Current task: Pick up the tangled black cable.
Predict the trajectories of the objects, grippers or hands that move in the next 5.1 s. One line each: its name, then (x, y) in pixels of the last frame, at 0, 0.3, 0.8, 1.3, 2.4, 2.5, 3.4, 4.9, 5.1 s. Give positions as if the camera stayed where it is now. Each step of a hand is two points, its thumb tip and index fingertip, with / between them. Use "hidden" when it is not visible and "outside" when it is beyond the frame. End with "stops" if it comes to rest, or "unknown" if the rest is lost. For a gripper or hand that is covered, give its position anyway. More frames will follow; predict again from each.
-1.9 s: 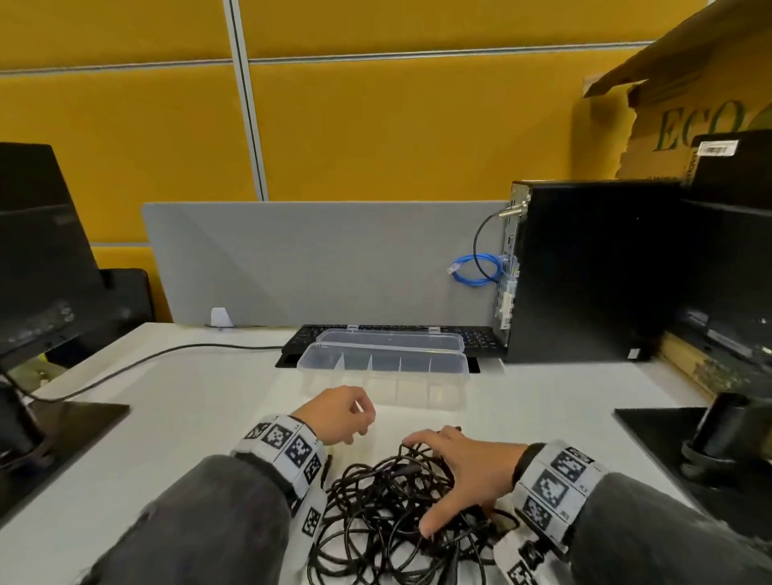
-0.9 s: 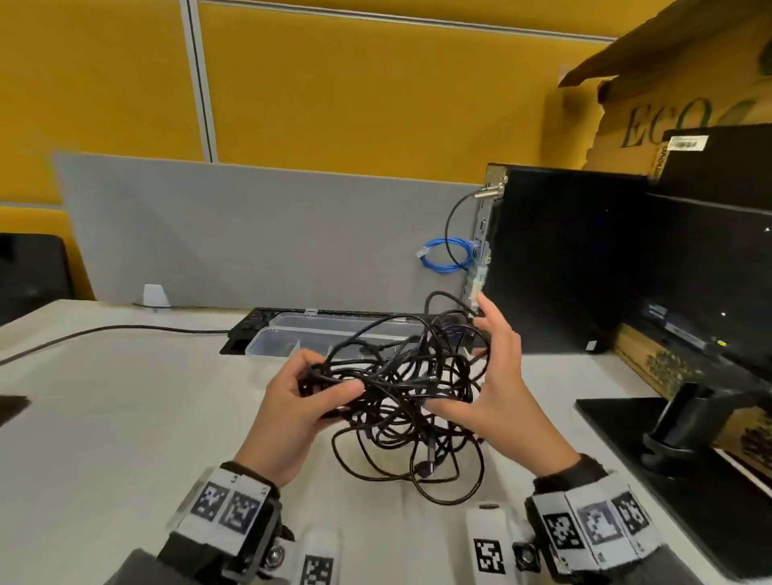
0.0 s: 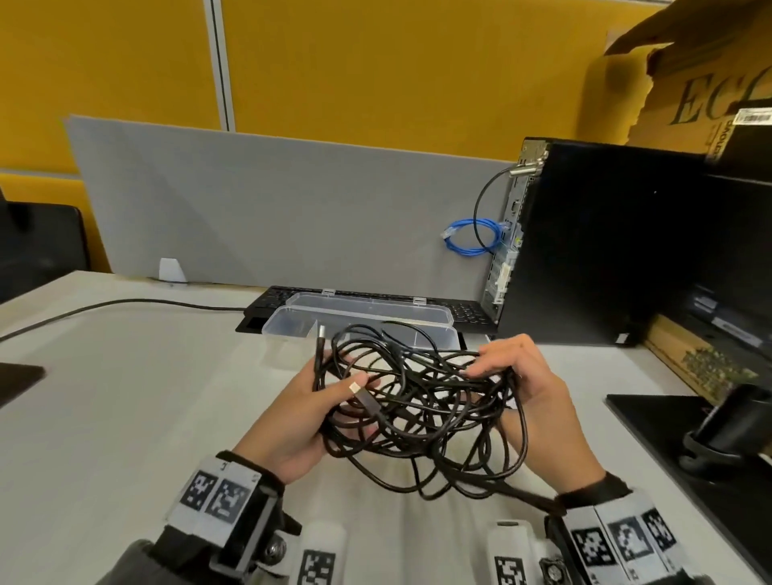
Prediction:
tangled black cable bundle: (416, 404) (406, 384) (414, 387) (437, 377) (418, 382) (421, 382) (402, 401) (390, 409) (394, 408)
left hand: (367, 375)/(367, 357) (347, 353)/(346, 338) (360, 364)/(359, 341) (370, 407)/(374, 346) (360, 392)/(352, 366) (366, 396)/(353, 373) (352, 417)/(345, 348) (346, 404)/(360, 336) (352, 401)/(363, 339)
right hand: (455, 396)/(461, 364) (485, 353)/(464, 333) (487, 386)/(464, 338) (491, 395)/(506, 384) (484, 363)/(466, 355) (492, 360)/(472, 351) (474, 379)/(460, 365) (459, 308)/(442, 312) (472, 288)/(455, 291)

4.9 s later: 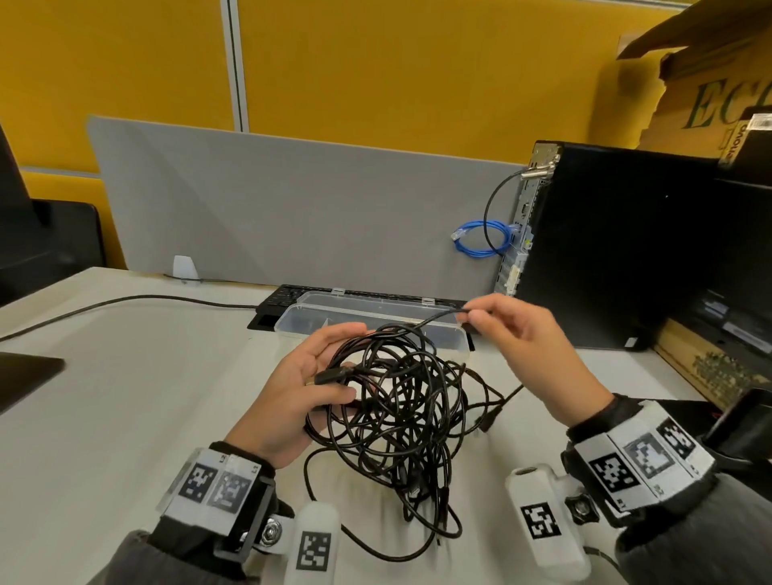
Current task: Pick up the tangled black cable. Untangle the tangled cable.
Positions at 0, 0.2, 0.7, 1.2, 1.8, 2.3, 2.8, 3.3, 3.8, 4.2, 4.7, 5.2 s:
tangled black cable bundle: (398, 408) (401, 407) (401, 413) (400, 433) (443, 417) (435, 427) (425, 438) (440, 430) (437, 431) (434, 409) (432, 411) (411, 418)
left hand: (358, 400)/(373, 335) (364, 398)/(375, 337) (368, 389)/(371, 352) (357, 351)/(383, 341) (273, 315)/(284, 322) (393, 322)/(398, 303) (415, 311)/(398, 336) (256, 242)/(262, 256) (356, 337)/(361, 312) (375, 366)/(380, 377) (378, 327)/(370, 313) (379, 389)/(371, 393)
right hand: (470, 309)/(453, 312) (483, 289)/(467, 292) (411, 335)/(414, 349) (356, 355)/(350, 347) (453, 332)/(451, 349) (453, 339)/(432, 340) (439, 344)/(429, 338) (454, 351)/(453, 346) (462, 376)/(466, 358) (477, 322)/(479, 310) (435, 360)/(421, 354) (551, 261)/(534, 246)

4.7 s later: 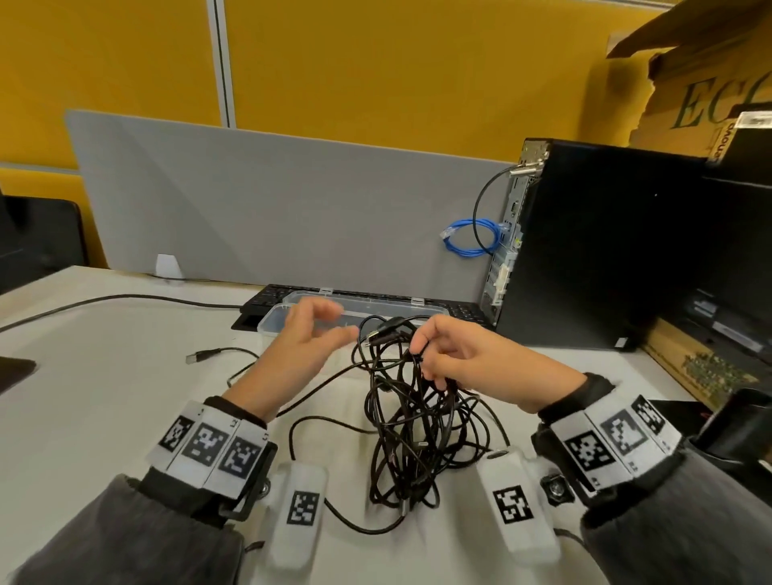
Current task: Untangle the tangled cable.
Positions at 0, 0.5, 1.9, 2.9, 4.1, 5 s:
tangled black cable bundle: (416, 413) (394, 420) (366, 400) (361, 361) (380, 340) (389, 349)
left hand: (361, 325)/(353, 311) (363, 390)/(354, 394) (333, 344)/(305, 353) (315, 286)/(290, 263) (342, 330)/(323, 307) (359, 354)/(332, 327)
right hand: (419, 360)/(405, 354) (538, 257)/(520, 242) (543, 322)/(547, 301) (443, 365)/(428, 357) (459, 363)/(430, 373) (448, 352)/(455, 360)

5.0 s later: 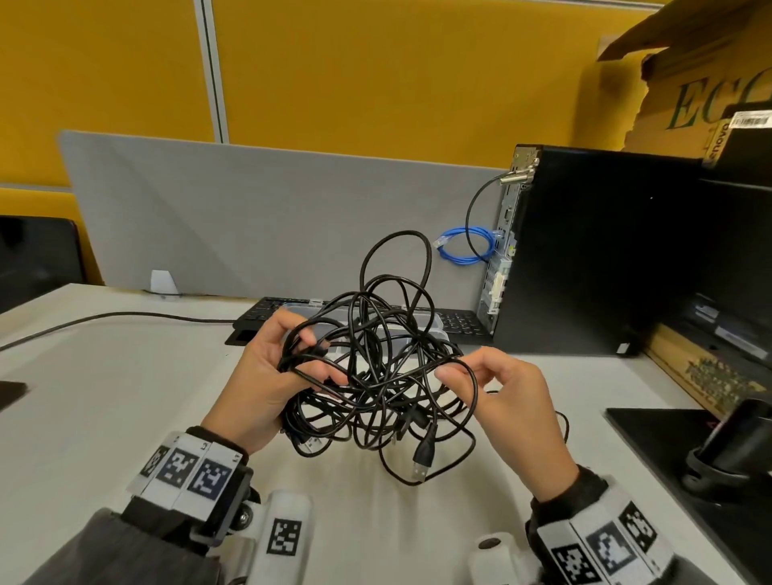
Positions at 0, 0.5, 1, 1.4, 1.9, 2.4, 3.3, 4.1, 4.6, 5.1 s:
tangled black cable bundle: (374, 368) (361, 374) (362, 392) (330, 384) (326, 381) (308, 381) (314, 384) (329, 390) (335, 395) (331, 407)
left hand: (344, 374)/(313, 349) (322, 383)/(300, 351) (330, 376)/(313, 350) (294, 359)/(285, 339) (295, 355)/(274, 336) (258, 346)/(253, 328) (261, 351)/(260, 330) (280, 347)/(271, 339) (289, 355)/(281, 346) (282, 365)/(273, 350)
right hand: (436, 369)/(443, 377) (441, 358)/(436, 348) (400, 333)/(392, 352) (482, 228)/(483, 244) (392, 367)/(379, 344) (509, 269)/(496, 296) (491, 285)/(485, 310) (395, 381)/(384, 382) (415, 339)/(409, 353) (533, 338)/(527, 354)

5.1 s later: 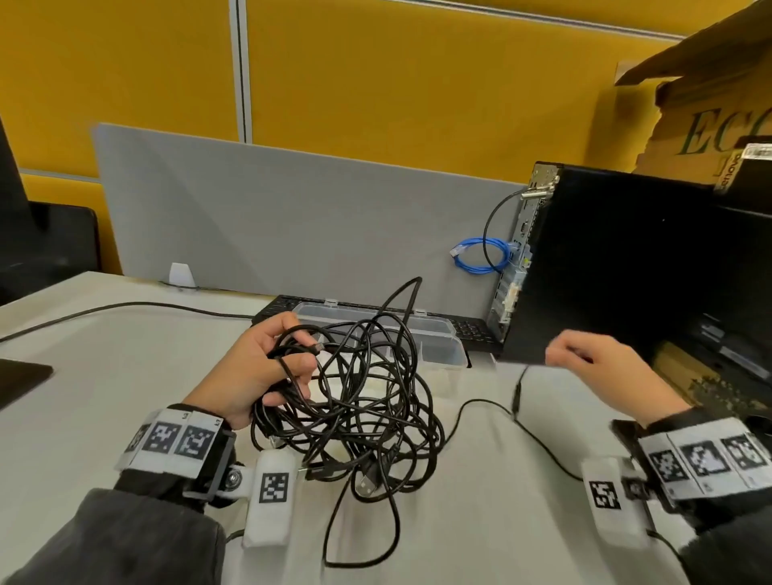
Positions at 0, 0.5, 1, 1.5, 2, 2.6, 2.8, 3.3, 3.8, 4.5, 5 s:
tangled black cable bundle: (356, 404) (364, 404) (361, 387) (366, 395) (367, 388) (353, 364) (352, 368) (337, 348) (312, 333) (318, 329) (316, 327)
left hand: (315, 360)/(306, 346) (333, 377)/(302, 347) (301, 362)/(297, 352) (330, 368)/(310, 342) (334, 354)/(309, 334) (316, 333)/(300, 326) (311, 335)/(298, 329) (297, 320)/(275, 311) (255, 302)/(241, 300) (258, 300)/(246, 301) (261, 296)/(248, 297)
right hand: (549, 348)/(543, 362) (419, 372)/(411, 377) (501, 324)/(492, 341) (446, 350)/(420, 347) (429, 361)/(411, 364) (384, 406)/(415, 416) (415, 398)/(417, 412) (458, 339)/(468, 353) (520, 305)/(515, 327) (429, 372)/(427, 392) (507, 309)/(507, 286)

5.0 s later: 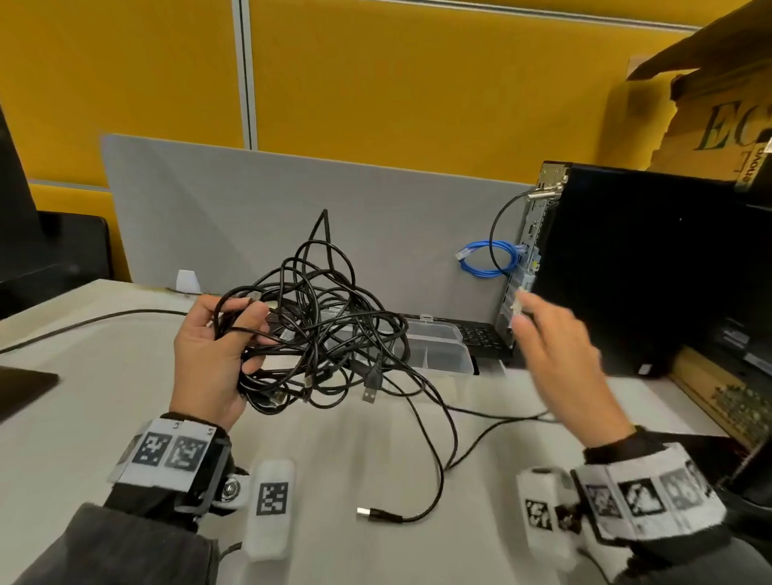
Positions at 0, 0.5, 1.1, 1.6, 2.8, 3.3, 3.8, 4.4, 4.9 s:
tangled black cable bundle: (314, 335) (318, 334) (299, 327) (296, 327) (329, 330) (310, 325) (290, 316) (287, 310) (296, 313)
left hand: (258, 304)/(243, 305) (263, 303)/(249, 305) (243, 299)/(228, 304) (234, 293)/(218, 297) (277, 301)/(259, 304) (258, 298)/(238, 305) (228, 287)/(210, 296) (218, 285)/(206, 295) (225, 288)/(214, 297)
right hand: (512, 316)/(512, 291) (442, 346)/(444, 377) (491, 343)/(473, 336) (610, 323)/(592, 319) (415, 355)/(410, 354) (471, 323)/(499, 376) (456, 351)/(450, 365) (472, 323)/(472, 353) (479, 315)/(451, 326)

